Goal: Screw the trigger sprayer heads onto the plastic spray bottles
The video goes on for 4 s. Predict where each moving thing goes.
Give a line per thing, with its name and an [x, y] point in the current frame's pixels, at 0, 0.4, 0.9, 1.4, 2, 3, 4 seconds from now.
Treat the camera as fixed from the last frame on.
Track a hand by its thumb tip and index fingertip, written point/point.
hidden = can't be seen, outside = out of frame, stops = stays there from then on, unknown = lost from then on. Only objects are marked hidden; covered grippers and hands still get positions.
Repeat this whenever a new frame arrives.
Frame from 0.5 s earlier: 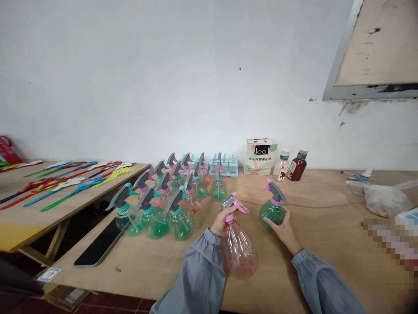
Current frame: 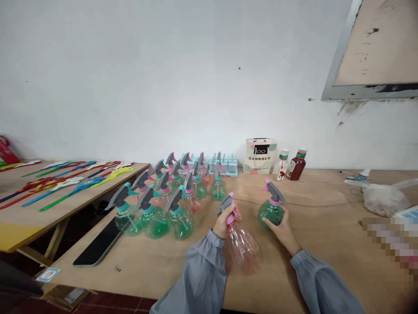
green spray bottle with pink collar: [271, 209] [270, 210] [270, 211] [270, 212] hidden [257, 230] [254, 229]
pink spray bottle: [241, 241] [240, 236] [236, 231] [215, 196] [213, 201] stops
left hand: [237, 204]/[238, 211] [234, 204]/[239, 203] [238, 204]/[236, 205] [223, 190]/[216, 185] [217, 197]/[216, 198] stops

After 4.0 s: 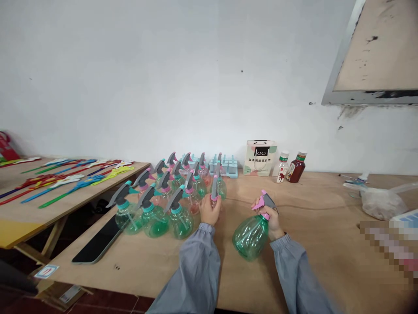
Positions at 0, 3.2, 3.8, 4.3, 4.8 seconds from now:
green spray bottle with pink collar: [253, 230] [308, 185] stops
pink spray bottle: [213, 200] [250, 217] [260, 224] [257, 236] [251, 239]
green spray bottle with teal collar: [220, 185] [220, 185] [221, 187] [222, 199] [222, 198]
left hand: [217, 197]/[217, 199] [251, 224]/[243, 210] [228, 192]/[214, 182] [228, 206]/[216, 195] [228, 206]/[217, 195]
right hand: [259, 211]/[257, 205] [243, 210]/[245, 191] [263, 199]/[254, 199] [257, 206]/[250, 209] [251, 209]/[244, 212]

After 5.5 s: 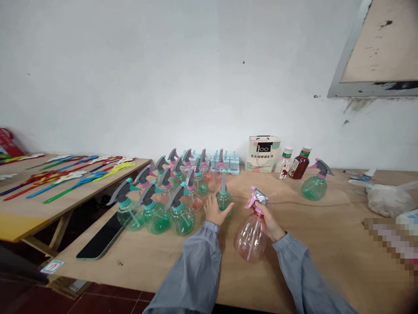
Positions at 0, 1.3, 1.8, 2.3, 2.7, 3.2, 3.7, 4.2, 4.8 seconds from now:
pink spray bottle: [253, 231] hidden [341, 204] [331, 192] stops
green spray bottle with teal collar: [223, 195] [224, 196] [224, 196] [224, 196] [226, 197] [249, 212] [253, 215] [255, 215] [254, 228]
pink spray bottle: [221, 165] [221, 165] [221, 165] [221, 165] [221, 165] [221, 165] [221, 168] [223, 170] [218, 198]
left hand: [230, 203]/[218, 192] [231, 204]/[219, 192] [230, 203]/[219, 192] [230, 203]/[219, 192] [231, 205]/[220, 192] [250, 224]/[245, 205] [232, 170]/[228, 165] [232, 176]/[230, 170] [227, 210]/[227, 196]

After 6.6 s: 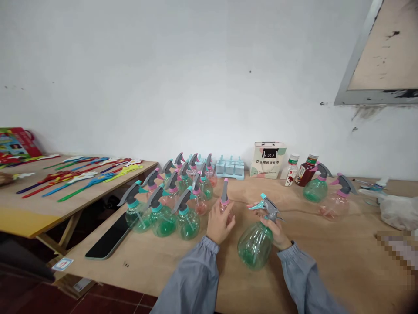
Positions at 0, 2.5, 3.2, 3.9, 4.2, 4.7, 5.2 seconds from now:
green spray bottle with teal collar: [257, 239] [361, 224] stops
pink spray bottle: [224, 205] [225, 205] [257, 224] [266, 230] [266, 234] [262, 232] [261, 239]
green spray bottle with teal collar: [187, 221] [187, 221] [187, 221] [185, 217] [208, 222] [225, 209] [226, 209]
left hand: [231, 216]/[233, 202] [232, 217]/[233, 203] [256, 255]/[266, 239] [195, 215]/[179, 207] [214, 228]/[204, 215] [231, 206]/[226, 194] [232, 210]/[225, 199]
right hand: [258, 217]/[254, 211] [355, 230]/[400, 231] [251, 211]/[255, 195] [264, 208]/[259, 200] [263, 211]/[255, 205] [261, 208]/[256, 207] [259, 213]/[251, 205]

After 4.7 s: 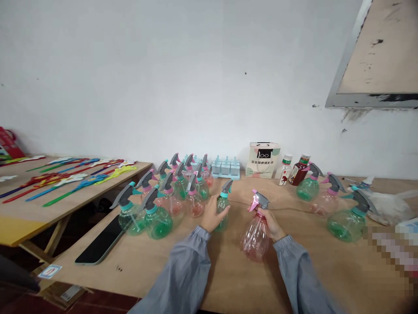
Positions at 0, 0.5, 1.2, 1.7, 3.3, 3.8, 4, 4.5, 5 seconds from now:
pink spray bottle: [257, 232] [256, 239] [257, 237] [258, 235] hidden hidden [381, 250] stops
green spray bottle with teal collar: [221, 210] [222, 210] [222, 209] [222, 209] [223, 209] [224, 209] [233, 211] [247, 219] [258, 232]
left hand: [227, 206]/[222, 195] [228, 211]/[222, 200] [228, 211]/[221, 200] [228, 211]/[221, 199] [228, 211]/[222, 200] [229, 214]/[224, 199] [234, 221]/[230, 201] [214, 211]/[205, 199] [204, 203]/[192, 193]

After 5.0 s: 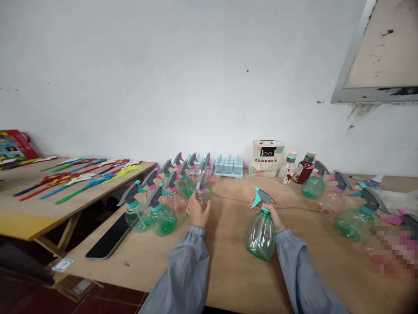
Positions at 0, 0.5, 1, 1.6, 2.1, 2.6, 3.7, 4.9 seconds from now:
green spray bottle with teal collar: [261, 230] [257, 236] [252, 236] [253, 231] [289, 211] [294, 210] [296, 185] [295, 184]
pink spray bottle: [201, 197] [210, 199] [211, 199] [211, 199] [212, 199] [212, 200] [212, 199] [245, 214]
left hand: [207, 201]/[195, 191] [216, 205]/[206, 193] [217, 205]/[208, 193] [217, 205]/[208, 193] [217, 205]/[208, 193] [217, 205]/[209, 193] [217, 205]/[209, 193] [245, 230]/[239, 205]
right hand: [261, 203]/[254, 199] [255, 209]/[248, 205] [252, 211]/[246, 206] [258, 204]/[252, 199] [286, 195]/[288, 189] [288, 208]/[312, 200] [288, 189]/[307, 190] [242, 201]/[249, 185]

